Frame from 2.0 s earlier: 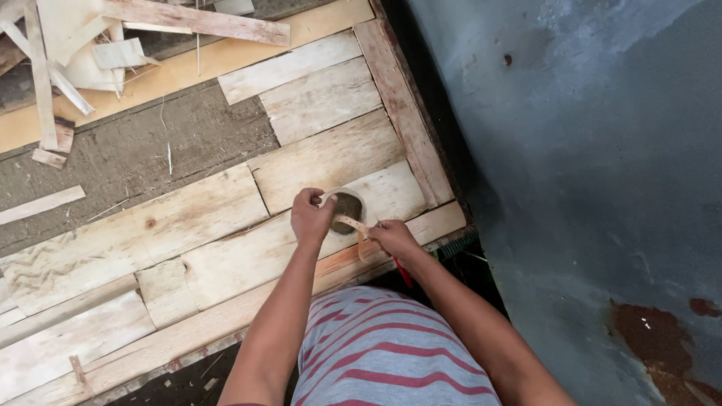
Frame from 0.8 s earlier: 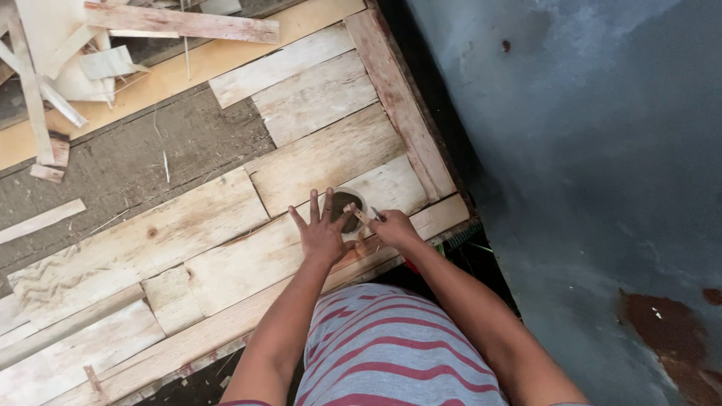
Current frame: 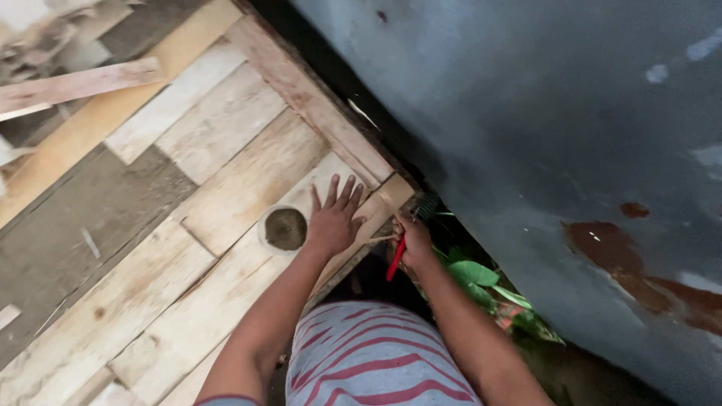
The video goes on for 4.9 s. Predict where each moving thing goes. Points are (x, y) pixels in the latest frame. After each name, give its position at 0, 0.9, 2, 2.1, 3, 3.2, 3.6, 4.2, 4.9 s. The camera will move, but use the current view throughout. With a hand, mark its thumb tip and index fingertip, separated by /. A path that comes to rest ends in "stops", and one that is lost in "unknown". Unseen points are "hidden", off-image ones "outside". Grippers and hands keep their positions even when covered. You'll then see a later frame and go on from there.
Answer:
red utility knife: (397, 255) (395, 240) (390, 232) (389, 232) (389, 239) (388, 237) (385, 235) (385, 240) (387, 248)
strip of brown paper tape: (381, 238) (382, 225) (376, 218) (375, 218) (378, 222) (378, 221) (377, 219) (379, 221) (382, 222)
left hand: (366, 216)/(361, 186) (378, 199)/(374, 169) (375, 203)/(374, 169) (374, 205)/(381, 161) (372, 203)/(375, 168) (373, 203)/(374, 170) (369, 204)/(380, 167) (368, 204)/(387, 175) (370, 205)/(387, 181)
right hand: (396, 212)/(395, 222) (402, 200)/(397, 211) (397, 188)/(394, 202) (399, 188)/(395, 202) (399, 198)/(394, 209) (396, 193)/(393, 207) (393, 192)/(390, 205) (390, 196)/(388, 207) (386, 203)/(385, 213)

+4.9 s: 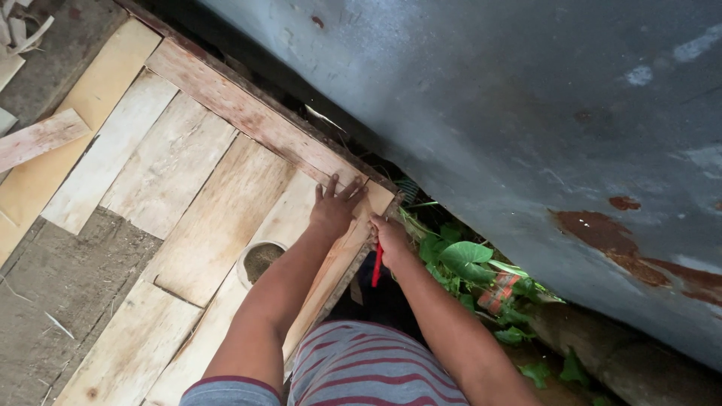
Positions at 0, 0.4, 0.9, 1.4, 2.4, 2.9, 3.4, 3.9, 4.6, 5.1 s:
red utility knife: (378, 261) (387, 268) (387, 269) (387, 271) (428, 212) (438, 211) (394, 272) (374, 238) (386, 278) (345, 280)
strip of brown paper tape: (368, 235) (366, 245) (365, 246) (367, 247) (373, 248) (372, 247) (361, 263) (357, 267) (365, 269) (300, 258)
left hand: (352, 219)/(365, 190) (352, 219)/(361, 190) (351, 219)/(362, 189) (350, 215)/(360, 184) (350, 226)/(367, 210) (353, 232)/(367, 210) (343, 224)/(362, 194) (341, 221)/(362, 196) (340, 204)/(343, 185) (270, 240)/(272, 234)
right hand: (368, 213)/(369, 224) (367, 220)/(370, 230) (366, 219)/(370, 231) (367, 223)/(372, 234) (382, 210)/(379, 195) (387, 205)/(390, 203) (372, 222)/(379, 230) (357, 242)/(369, 243) (367, 239)/(372, 241) (303, 259)/(309, 259)

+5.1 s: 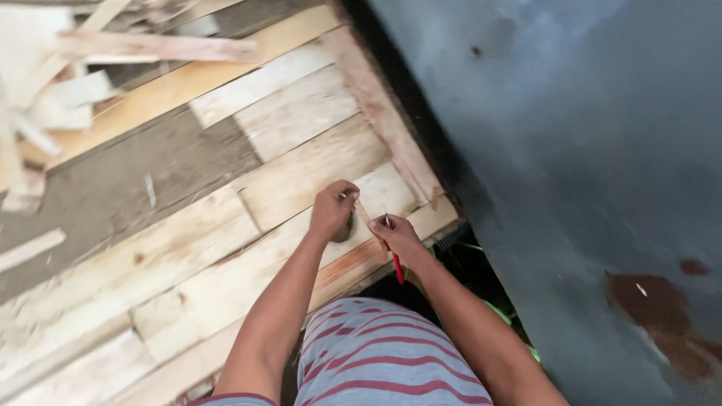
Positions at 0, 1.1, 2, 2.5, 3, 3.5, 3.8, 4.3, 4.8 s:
red utility knife: (396, 259) (391, 275) (479, 254) (485, 228) (484, 225) (480, 227) (489, 229) (492, 231) (462, 202)
strip of brown paper tape: (369, 222) (352, 238) (447, 221) (451, 204) (453, 198) (448, 204) (451, 202) (454, 205) (446, 203)
left hand: (355, 195)/(358, 191) (346, 262)/(345, 229) (407, 216)/(414, 192) (409, 209)/(417, 183) (426, 212)/(423, 192) (414, 201)/(426, 185) (419, 204)/(426, 189) (429, 214)/(429, 192) (432, 206)/(426, 191)
right hand: (369, 225)/(374, 228) (360, 243)/(363, 246) (453, 223)/(452, 230) (458, 204)/(461, 209) (464, 201)/(466, 205) (453, 206)/(457, 211) (459, 204)/(461, 212) stops

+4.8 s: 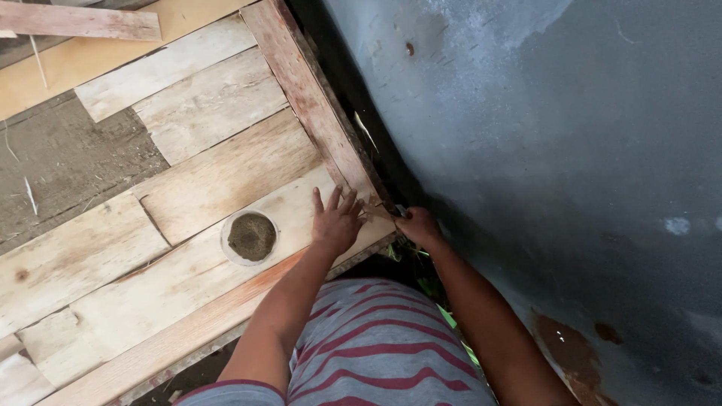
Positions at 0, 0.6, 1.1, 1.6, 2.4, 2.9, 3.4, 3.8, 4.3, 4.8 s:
red utility knife: (404, 213) (408, 213) (407, 212) (406, 213) (425, 207) (391, 271) (384, 271) (386, 278) (399, 258) (412, 239)
strip of brown paper tape: (387, 213) (389, 211) (388, 215) (388, 211) (403, 222) (382, 218) (375, 221) (379, 215) (393, 221) (397, 221)
left hand: (366, 221)/(362, 202) (375, 211)/(360, 190) (381, 217)/(362, 179) (363, 200)/(361, 179) (365, 226)/(374, 209) (359, 226)/(371, 208) stops
right hand: (398, 219)/(406, 226) (397, 218)/(406, 226) (399, 216)/(404, 223) (398, 218)/(408, 225) (414, 208)/(427, 216) (377, 221)/(385, 217) (367, 218)/(380, 208) (369, 230)/(381, 216) (394, 227)/(402, 224) (396, 223)/(406, 222)

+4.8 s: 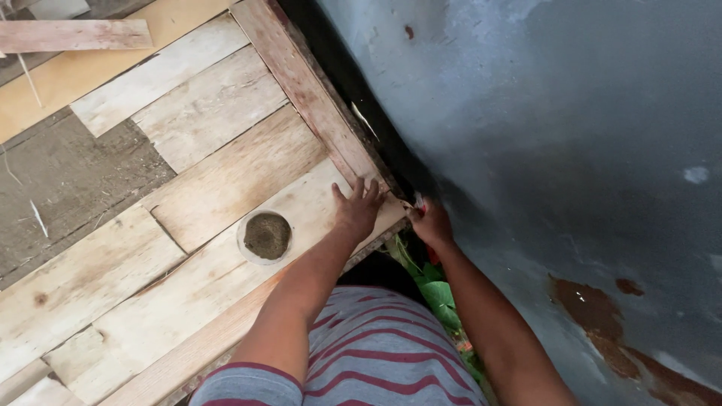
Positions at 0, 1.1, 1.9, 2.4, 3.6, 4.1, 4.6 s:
red utility knife: (424, 223) (405, 240) (327, 267) (308, 274) (315, 268) (336, 283) (363, 280)
strip of brown paper tape: (408, 208) (391, 233) (288, 243) (274, 253) (283, 249) (301, 264) (321, 259)
left hand: (370, 215)/(381, 197) (379, 227)/(379, 212) (271, 225)/(274, 222) (251, 232)/(251, 226) (286, 287)/(282, 244) (283, 284)/(282, 245) (296, 281)/(280, 242)
right hand: (408, 210)/(417, 207) (395, 215)/(397, 217) (303, 240)/(312, 237) (280, 260)/(287, 255) (292, 256)/(306, 249) (314, 274)/(322, 264) (339, 267)/(343, 263)

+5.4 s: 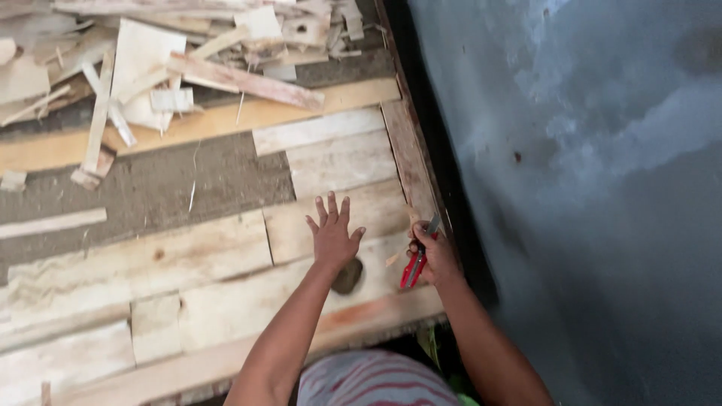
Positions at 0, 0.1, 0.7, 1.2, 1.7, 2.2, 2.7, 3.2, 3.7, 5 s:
red utility knife: (419, 255) (419, 235) (414, 141) (406, 142) (406, 137) (421, 123) (428, 123) (428, 129) (428, 127) (406, 133)
strip of brown paper tape: (411, 226) (405, 226) (415, 107) (404, 116) (399, 108) (400, 100) (406, 105) (408, 108) (407, 105) (396, 122)
left hand: (363, 230)/(346, 199) (364, 207)/(350, 179) (396, 115)/(382, 94) (393, 117)/(380, 93) (391, 122)/(380, 91) (393, 122)/(375, 86) (394, 114)/(398, 92) (393, 111)/(395, 93) (395, 110)/(394, 90) (392, 118)/(394, 94)
right hand: (413, 225)/(416, 228) (415, 207)/(418, 210) (416, 118)/(418, 123) (403, 125)/(406, 129) (400, 116)/(405, 120) (409, 109)/(411, 110) (415, 110)/(416, 114) (418, 116)/(418, 121) (415, 113)/(417, 117) (393, 107)/(398, 119)

